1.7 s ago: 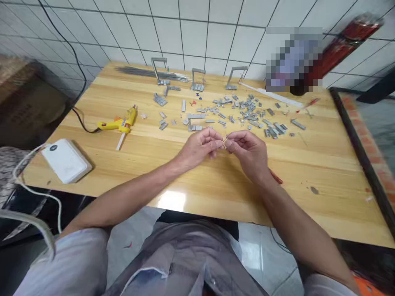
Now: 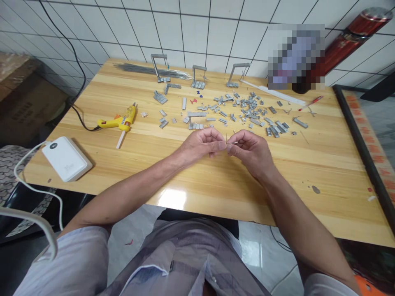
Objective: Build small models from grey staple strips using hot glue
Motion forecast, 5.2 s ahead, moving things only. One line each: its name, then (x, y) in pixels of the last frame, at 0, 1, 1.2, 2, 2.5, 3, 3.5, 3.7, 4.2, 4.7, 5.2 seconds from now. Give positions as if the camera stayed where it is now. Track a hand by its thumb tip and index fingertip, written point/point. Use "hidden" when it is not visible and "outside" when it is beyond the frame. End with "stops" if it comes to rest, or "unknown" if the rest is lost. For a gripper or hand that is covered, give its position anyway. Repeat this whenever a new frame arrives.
red-handled needle-nose pliers: (276, 175) (276, 175) (276, 175) hidden hidden hidden hidden hidden hidden (251, 161) (267, 153)
thin twisted metal wire piece: (226, 143) (223, 141) (223, 141) (224, 142) (226, 144) (226, 145) (227, 143) (226, 144) (226, 143) (214, 132) (210, 126)
left hand: (230, 144)/(222, 143) (228, 136)/(219, 142) (227, 139)/(218, 142) (227, 141)/(218, 144) (230, 144)/(220, 147) (229, 142)/(218, 147) (230, 144)/(221, 146) (230, 143)/(221, 146) (229, 141)/(220, 147) (221, 129)/(212, 136) (216, 122)/(207, 131)
right hand: (222, 148)/(228, 145) (221, 143)/(226, 141) (221, 146)/(226, 142) (222, 147)/(226, 141) (225, 148)/(227, 146) (223, 148)/(227, 145) (226, 148)/(229, 144) (225, 149)/(228, 145) (221, 148)/(225, 144) (250, 163)/(257, 149) (273, 164)/(261, 155)

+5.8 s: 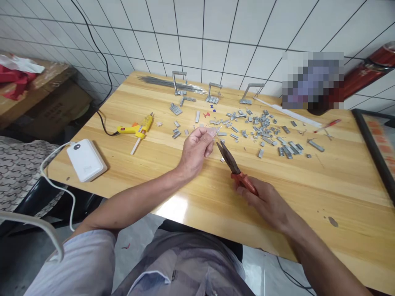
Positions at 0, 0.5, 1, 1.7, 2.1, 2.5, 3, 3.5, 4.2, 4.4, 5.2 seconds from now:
red-handled needle-nose pliers: (238, 174) (237, 171) (237, 172) (240, 172) (244, 171) (249, 173) (247, 178) (248, 171) (248, 173) (247, 176) (245, 170)
thin twisted metal wire piece: (215, 133) (219, 138) (219, 138) (221, 140) (222, 141) (229, 141) (225, 145) (225, 143) (224, 138) stops
left hand: (219, 128)/(211, 136) (223, 134)/(215, 140) (224, 135)/(217, 141) (225, 137)/(216, 143) (225, 137)/(220, 145) (231, 145)/(229, 141) (230, 147)/(222, 143) (229, 141)/(220, 144) (231, 145)/(227, 139) (229, 144)/(226, 141) (227, 140)/(222, 140)
right hand: (238, 186)/(236, 189) (239, 183)/(233, 179) (238, 185)/(231, 181) (242, 184)/(239, 181) (246, 183)/(242, 180) (248, 188)/(243, 186) (248, 195)/(243, 192) (252, 180)/(248, 176) (248, 186)/(245, 187) (245, 193)/(240, 190) (249, 181)/(245, 176)

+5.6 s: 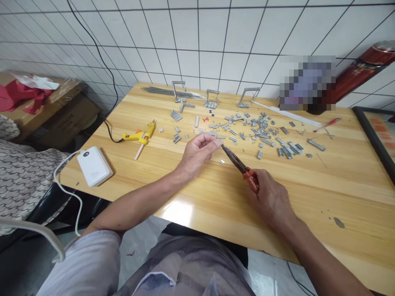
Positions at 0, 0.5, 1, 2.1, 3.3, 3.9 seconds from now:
left hand: (224, 140)/(215, 145) (216, 136)/(217, 144) (223, 140)/(219, 141) (222, 139)/(217, 141) (225, 147)/(220, 145) (226, 146)/(221, 146)
right hand: (250, 181)/(247, 174) (250, 179)/(249, 173) (246, 185)/(242, 185) (243, 187)/(238, 185) (254, 179)/(249, 171) (248, 181)/(242, 177)

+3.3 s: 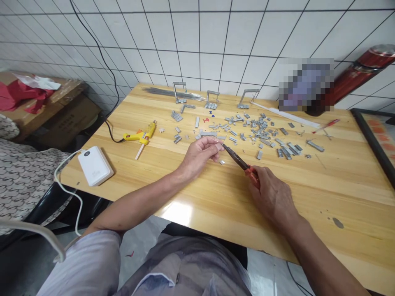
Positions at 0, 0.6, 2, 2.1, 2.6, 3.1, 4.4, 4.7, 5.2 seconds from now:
red-handled needle-nose pliers: (246, 168) (244, 172) (249, 174) (249, 172) (249, 174) (247, 177) (249, 176) (247, 181) (244, 171)
left hand: (225, 147)/(220, 145) (226, 146)/(221, 146) (225, 142)/(216, 143) (223, 142)/(215, 143) (221, 144)/(222, 140) (222, 142)/(211, 145) (220, 139)/(216, 140) (219, 142)/(214, 143) (215, 137)/(213, 141)
right hand: (253, 179)/(249, 171) (247, 180)/(242, 177) (253, 184)/(248, 181) (254, 181)/(249, 178) (250, 187)/(246, 186) (248, 191)/(243, 187) (249, 190)/(243, 187) (249, 201)/(242, 194) (249, 183)/(245, 175)

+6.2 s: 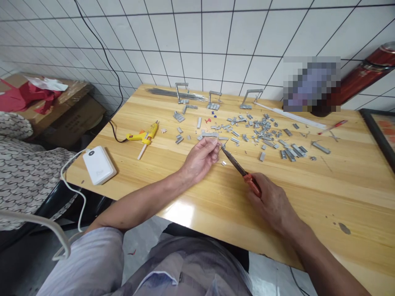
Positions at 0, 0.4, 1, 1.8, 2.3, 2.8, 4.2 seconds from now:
red-handled needle-nose pliers: (246, 174) (247, 176) (267, 189) (241, 169) stops
thin twisted metal wire piece: (222, 146) (226, 147) (235, 172) (233, 173) (236, 170) (236, 171) (236, 175)
left hand: (221, 137)/(217, 144) (229, 147)/(224, 150) (241, 172)/(234, 176) (239, 165)/(231, 170) (240, 173)/(235, 169) (241, 175)/(238, 169) (241, 177)/(236, 171)
right hand: (252, 188)/(245, 181) (249, 185)/(243, 183) (266, 201)/(270, 188) (244, 173)/(242, 178) (246, 171)/(244, 175) (245, 173)/(242, 176) (244, 174)/(241, 178)

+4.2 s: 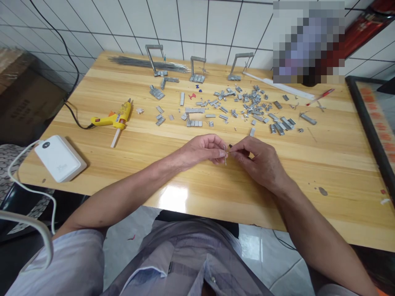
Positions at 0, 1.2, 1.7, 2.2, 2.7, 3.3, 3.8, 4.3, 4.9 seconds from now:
left hand: (231, 155)/(226, 149) (226, 140)/(223, 147) (229, 147)/(222, 149) (229, 149)/(223, 149) (230, 155)/(225, 148) (231, 154)/(225, 153) (227, 152)/(225, 156) (227, 159)/(224, 163) (226, 146)/(222, 152)
right hand: (234, 152)/(231, 156) (238, 149)/(234, 152) (238, 149)/(235, 153) (238, 150)/(233, 154) (238, 149)/(234, 153) (237, 149)/(233, 154) (232, 151)/(228, 153) (233, 155)/(228, 160) (244, 146)/(245, 132)

